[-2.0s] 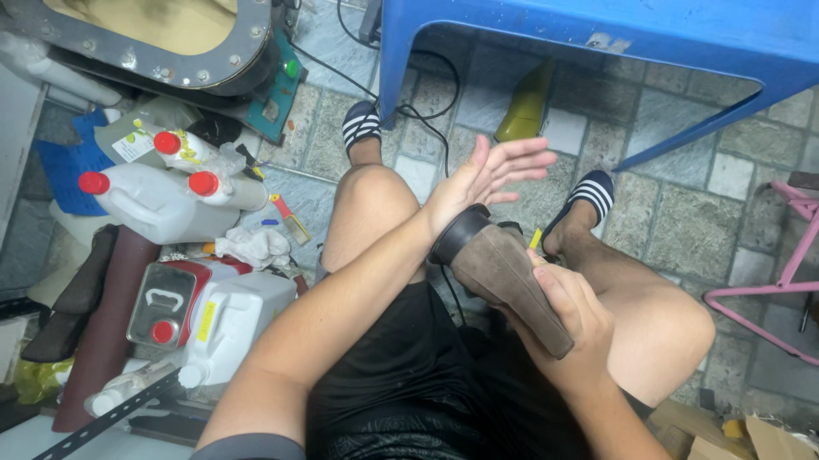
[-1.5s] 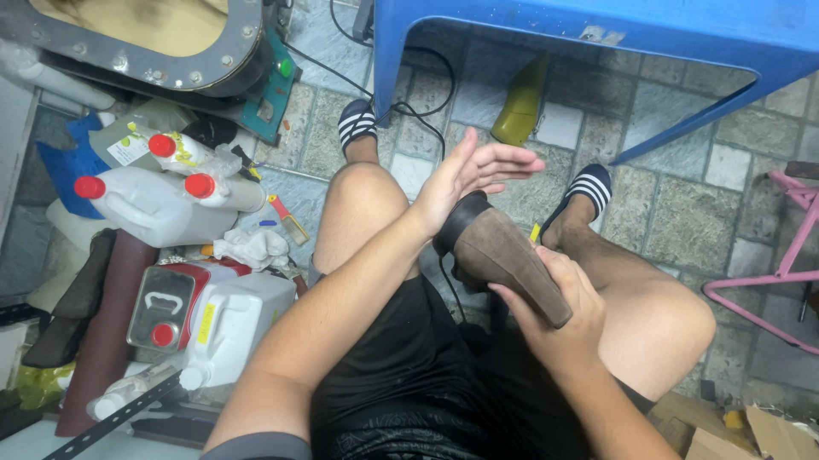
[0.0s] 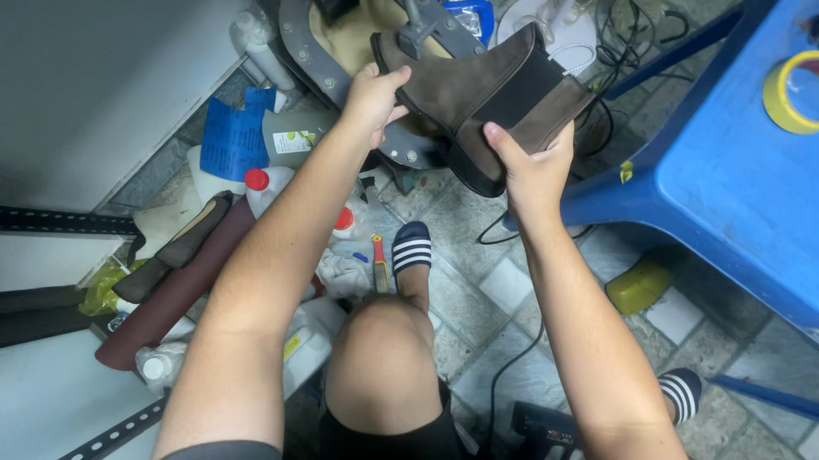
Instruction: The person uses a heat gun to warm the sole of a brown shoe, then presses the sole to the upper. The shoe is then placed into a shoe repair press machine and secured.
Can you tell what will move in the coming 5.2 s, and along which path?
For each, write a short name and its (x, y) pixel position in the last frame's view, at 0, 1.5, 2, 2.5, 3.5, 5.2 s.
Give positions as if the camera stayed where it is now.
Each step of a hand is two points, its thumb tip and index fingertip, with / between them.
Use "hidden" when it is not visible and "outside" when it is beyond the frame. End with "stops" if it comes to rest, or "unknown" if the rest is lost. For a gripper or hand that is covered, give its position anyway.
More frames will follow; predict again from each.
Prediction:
brown suede ankle boot: (484, 102) (396, 40) (393, 40) (385, 36) (380, 38) (373, 31)
left hand: (408, 64)/(408, 58) (402, 50)/(376, 58) (384, 32)/(392, 53) (377, 28)/(400, 40) (417, 65)/(399, 37) (419, 76)/(417, 38)
right hand: (489, 127)/(533, 92) (420, 99)/(437, 62) (417, 93)/(441, 48) (408, 121)/(425, 75) (425, 124)/(441, 103) unknown

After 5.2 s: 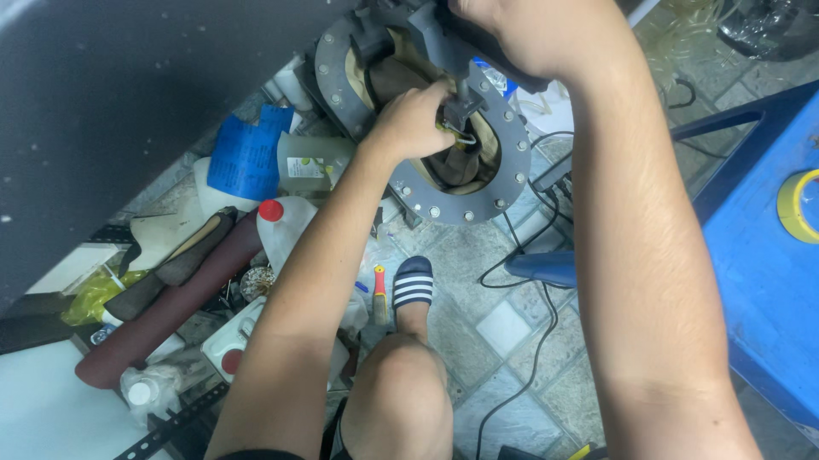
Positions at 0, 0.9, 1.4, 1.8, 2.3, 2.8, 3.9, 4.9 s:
grey metal press arm: hidden (465, 25) (470, 39) (467, 28) (463, 36) (459, 36) outside (406, 55)
left hand: (449, 135)/(450, 98) (458, 129)/(463, 122) (478, 125)/(483, 117) (466, 134)/(460, 126) (454, 146)/(446, 114) (396, 77)/(400, 63) (553, 29)/(539, 42) (486, 22)/outside

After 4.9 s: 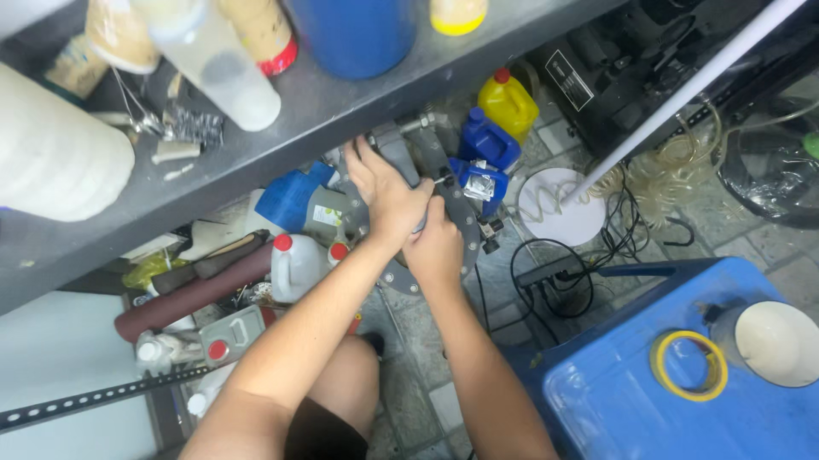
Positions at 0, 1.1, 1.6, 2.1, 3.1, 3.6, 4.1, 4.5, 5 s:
grey metal press arm: (403, 166) (416, 176) (414, 183) (404, 200) (409, 219) stops
left hand: (420, 173)/(382, 141) (400, 198)/(370, 188) (392, 115)/(390, 122) (356, 138)/(351, 128) (417, 422)/(417, 409) (428, 421)/(433, 397) (423, 423)/(430, 395) (431, 418)/(437, 395) (460, 437)/(457, 418)
right hand: (411, 217)/(428, 201) (396, 245)/(419, 222) (401, 235)/(423, 216) (472, 276)/(472, 264) (458, 277)/(445, 270) (452, 274)/(448, 269) (452, 269)/(447, 264) (438, 308)/(436, 299) (450, 416)/(454, 407)

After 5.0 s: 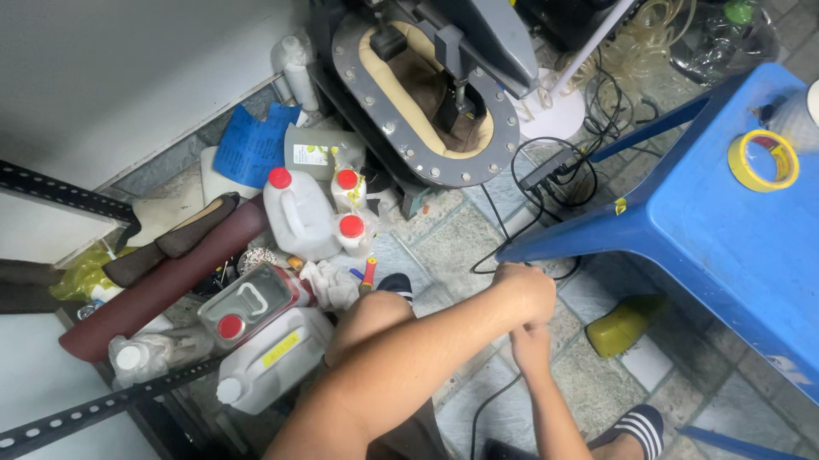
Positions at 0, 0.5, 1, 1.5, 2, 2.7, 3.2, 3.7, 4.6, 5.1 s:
left hand: (550, 308)/(534, 298) (570, 256)/(544, 263) (581, 244)/(560, 239) (521, 251)/(499, 234) (526, 288)/(524, 268) (616, 296)/(605, 290) (621, 293)/(605, 291) (607, 296)/(596, 287) (597, 302)/(587, 290) (566, 281)/(562, 265)
right hand: (512, 310)/(509, 303) (513, 299)/(527, 267) (537, 273)/(549, 240) (509, 242)/(504, 238) (471, 208)/(467, 197) (489, 170)/(472, 165) (479, 164)/(467, 161) (478, 175)/(468, 172) stops

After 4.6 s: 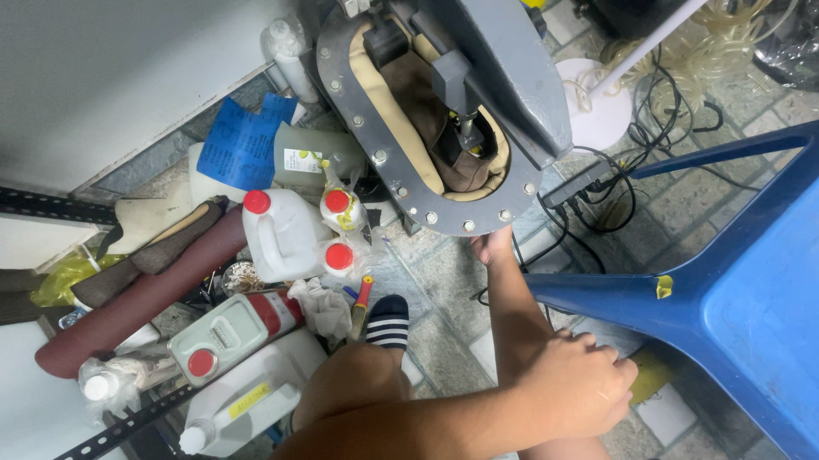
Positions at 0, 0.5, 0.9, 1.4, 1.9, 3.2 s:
left hand: (621, 401)/(609, 380) (584, 362)/(581, 337) (546, 360)/(537, 327) (539, 368)/(535, 342) (537, 372)/(535, 348) (522, 358)/(521, 345)

